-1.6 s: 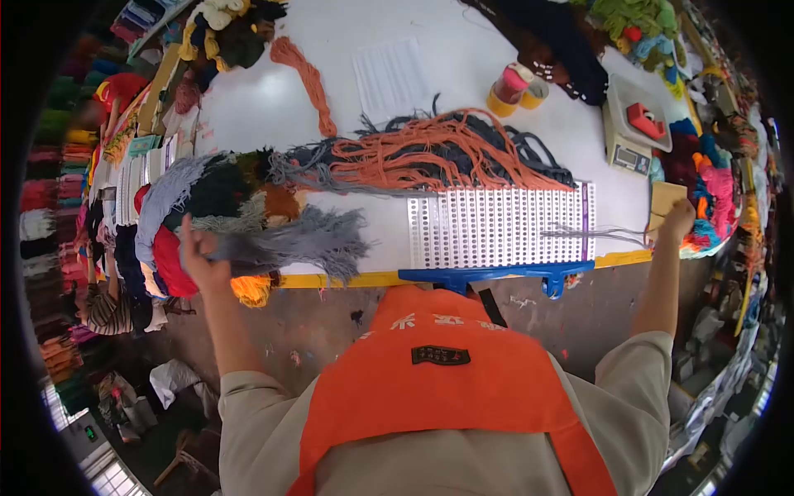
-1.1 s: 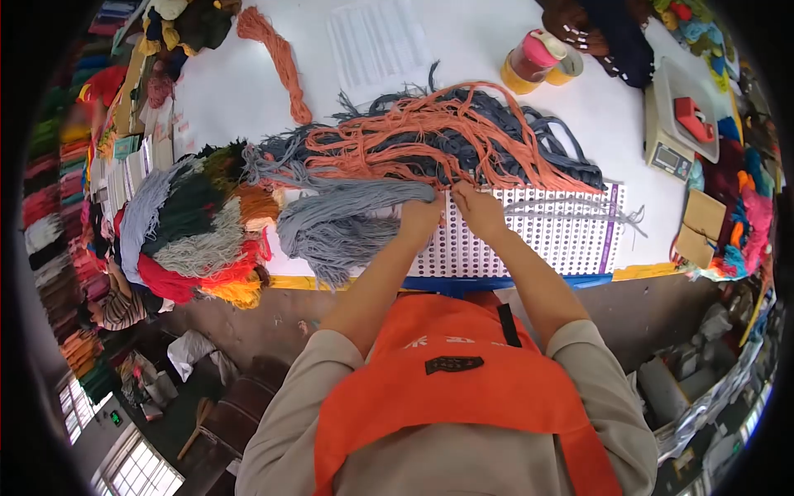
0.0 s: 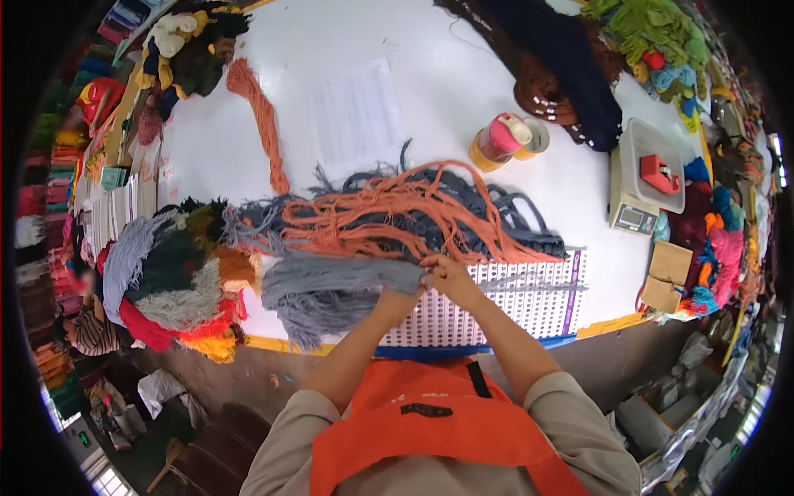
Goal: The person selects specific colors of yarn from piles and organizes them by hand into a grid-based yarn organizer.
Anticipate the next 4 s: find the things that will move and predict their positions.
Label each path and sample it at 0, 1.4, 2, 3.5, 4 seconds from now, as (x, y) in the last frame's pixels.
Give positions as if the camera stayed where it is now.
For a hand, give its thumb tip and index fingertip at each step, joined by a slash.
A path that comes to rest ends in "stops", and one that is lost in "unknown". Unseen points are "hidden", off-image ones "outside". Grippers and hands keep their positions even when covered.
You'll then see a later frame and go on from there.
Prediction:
grey-blue yarn bundle: (333, 290) (259, 430) (254, 451) stops
left hand: (419, 286)/(417, 275) (286, 435)/(306, 420) (276, 455)/(291, 451) (285, 454)/(296, 448) (288, 462)/(291, 450)
right hand: (423, 281)/(423, 266) (317, 437)/(315, 430) (311, 460)/(308, 454) (320, 461)/(317, 452) (309, 457)/(307, 448)

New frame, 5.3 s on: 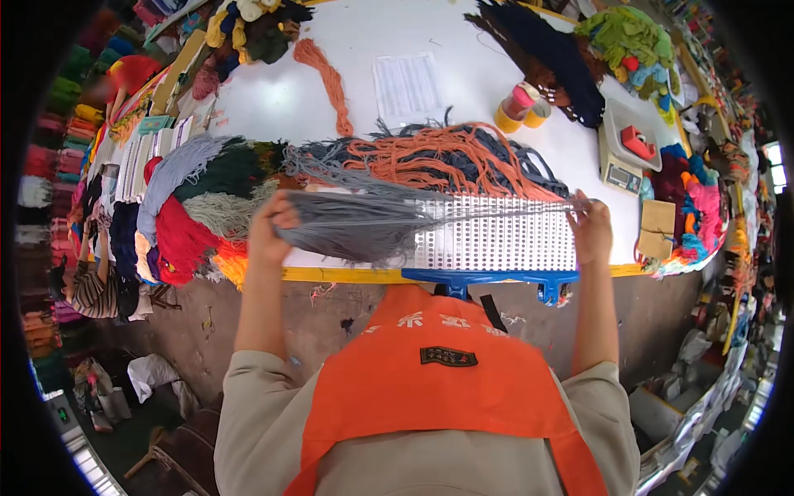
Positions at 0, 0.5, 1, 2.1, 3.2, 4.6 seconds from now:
grey-blue yarn bundle: (350, 226) (354, 207) (394, 193) (404, 184) (390, 176) (365, 224)
thin grey yarn strands: (509, 213) (607, 236) (549, 203) (538, 204) (426, 172) hidden
left hand: (279, 196)/(280, 195) (306, 176)/(312, 179) (458, 188)/(459, 196) (459, 186)/(459, 188) (380, 149)/(384, 155) (408, 205)/(424, 199)
right hand: (597, 203)/(590, 207) (636, 195)/(632, 194) (484, 192)/(484, 191) (479, 193)/(481, 189) (471, 201)/(476, 194) (436, 217)/(434, 215)

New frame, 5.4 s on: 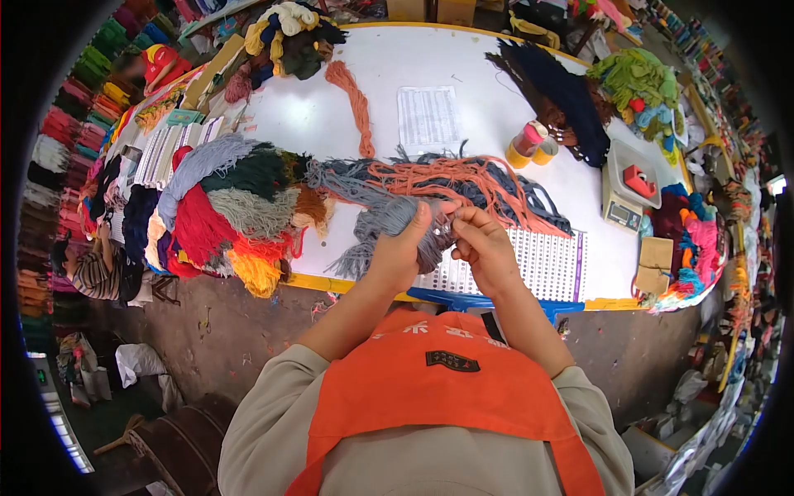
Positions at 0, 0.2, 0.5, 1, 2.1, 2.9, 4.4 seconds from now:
grey-blue yarn bundle: (390, 226) (395, 225) (392, 217) (344, 234) (423, 218) (426, 220) (405, 205)
thin grey yarn strands: hidden hidden (452, 244) (535, 260) (555, 246) (547, 239) (460, 208)
left hand: (422, 205)/(449, 206) (433, 211)/(456, 209) (424, 203)/(434, 208) (244, 197)/(245, 197) (486, 223)/(481, 228) (477, 228)/(473, 230) (430, 198)/(446, 185)
right hand: (459, 222)/(455, 218) (453, 226)/(451, 221) (474, 233)/(471, 234) (645, 253)/(644, 257) (493, 223)/(496, 221) (492, 229)/(492, 225) (498, 211)/(496, 210)

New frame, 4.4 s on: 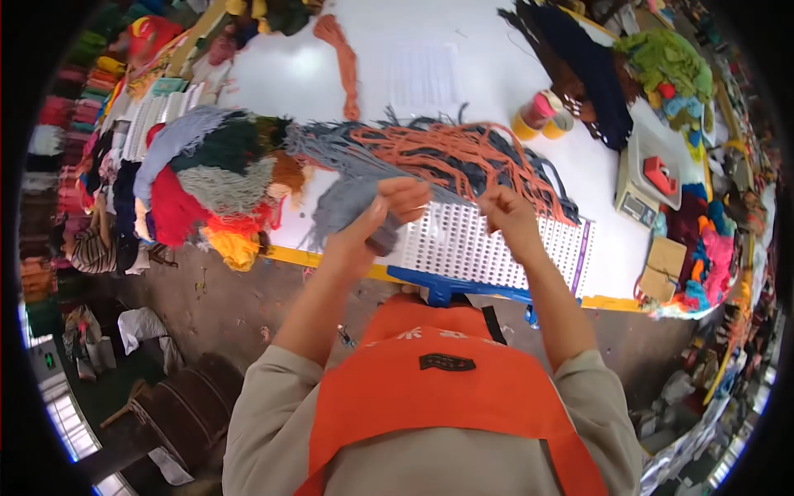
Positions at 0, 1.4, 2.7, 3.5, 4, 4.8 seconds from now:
grey-blue yarn bundle: (350, 208) (332, 262) (334, 267) (377, 250) (428, 207) (354, 192)
thin grey yarn strands: hidden hidden hidden hidden (511, 243) (625, 259)
left hand: (378, 204)/(411, 177) (377, 254)/(402, 237) (377, 255)/(404, 248) (443, 238)/(463, 230) (458, 195)/(466, 203) (383, 183)/(389, 180)
right hand: (487, 203)/(485, 201) (403, 268)/(406, 261) (406, 270)/(404, 254) (456, 255)/(456, 246) (548, 242)/(541, 243) (609, 230)/(607, 223)

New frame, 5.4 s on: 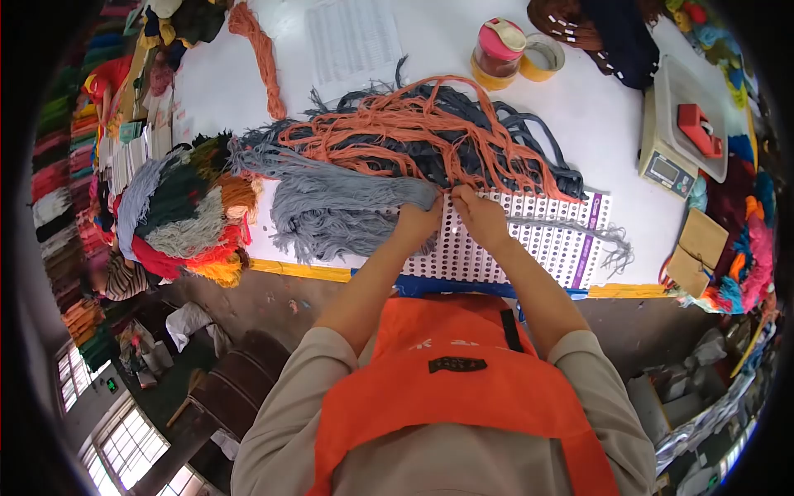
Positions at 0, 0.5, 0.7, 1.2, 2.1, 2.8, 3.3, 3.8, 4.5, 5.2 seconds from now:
grey-blue yarn bundle: (341, 211) (345, 206) (345, 205) (349, 207) (327, 210) (263, 292) (238, 361) (233, 383) stops
thin grey yarn strands: (564, 227) (563, 226) (559, 229) (556, 231) (404, 192) hidden hidden hidden hidden hidden
left hand: (442, 199)/(439, 197) (441, 201)/(437, 201) (425, 194)/(430, 193) (445, 200)/(452, 199) (351, 194)/(350, 202) (282, 280)/(323, 252) (262, 367)/(288, 355) (254, 394)/(276, 383) (245, 387)/(278, 379) (255, 396)/(296, 379)
right hand: (457, 201)/(460, 195) (457, 200)/(463, 193) (458, 201)/(463, 197) (456, 203)/(457, 197) (451, 211)/(459, 199) (362, 281)/(362, 265) (304, 379)/(305, 374) (287, 396)/(286, 383) (291, 398)/(290, 382) (304, 393)/(302, 384)

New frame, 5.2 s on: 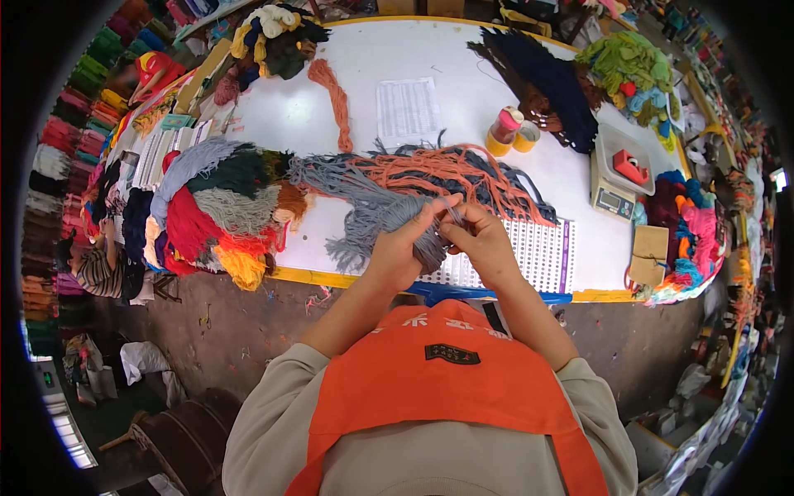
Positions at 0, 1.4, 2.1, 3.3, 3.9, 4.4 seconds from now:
grey-blue yarn bundle: (382, 226) (395, 206) (413, 209) (396, 196) (421, 186) (396, 210)
thin grey yarn strands: hidden (569, 233) (553, 233) (446, 196) hidden hidden
left hand: (426, 204)/(455, 199) (455, 204)/(459, 208) (478, 218)/(474, 221) (371, 155)/(372, 159) (456, 176)/(471, 176) (435, 193)/(457, 192)
right hand: (446, 227)/(444, 223) (517, 214)/(514, 214) (488, 217)/(490, 214) (484, 222)/(489, 216) (470, 199)/(469, 194) (460, 208)/(455, 207)

